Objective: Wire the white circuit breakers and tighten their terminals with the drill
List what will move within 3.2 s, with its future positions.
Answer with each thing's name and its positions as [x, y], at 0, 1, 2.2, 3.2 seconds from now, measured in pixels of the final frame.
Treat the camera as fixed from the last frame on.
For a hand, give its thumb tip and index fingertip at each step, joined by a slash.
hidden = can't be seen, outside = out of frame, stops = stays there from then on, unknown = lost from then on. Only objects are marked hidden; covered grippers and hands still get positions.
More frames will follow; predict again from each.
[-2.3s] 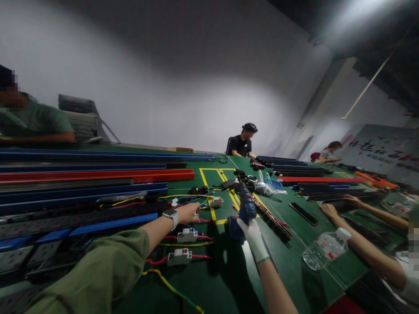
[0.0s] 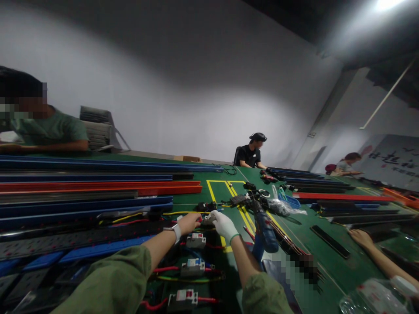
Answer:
blue cordless drill: [263, 232] [263, 232] [258, 234] [236, 256]

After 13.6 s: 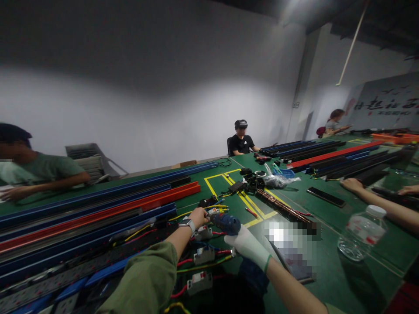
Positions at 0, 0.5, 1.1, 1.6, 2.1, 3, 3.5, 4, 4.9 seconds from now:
blue cordless drill: [232, 230] [233, 230] [233, 231] hidden hidden [233, 231] [242, 228] [251, 224] [244, 206]
left hand: [208, 219]/[207, 220] [207, 219]/[207, 220] [207, 219]/[207, 221] [208, 219]/[207, 221] [207, 219]/[208, 220] [207, 219]/[207, 221] [207, 220]/[207, 221] [207, 220]/[207, 221] [209, 219]/[210, 213]

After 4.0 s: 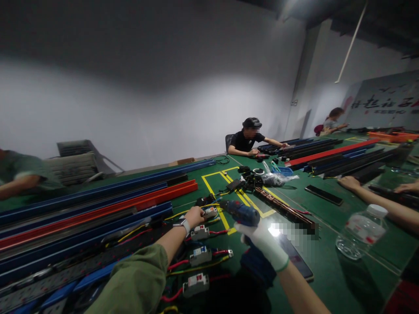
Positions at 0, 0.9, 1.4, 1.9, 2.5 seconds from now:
blue cordless drill: [249, 224] [241, 205] [238, 197] stops
short red wire: hidden hidden hidden [223, 211] [214, 204]
left hand: [204, 219]/[203, 220] [206, 218]/[207, 211] stops

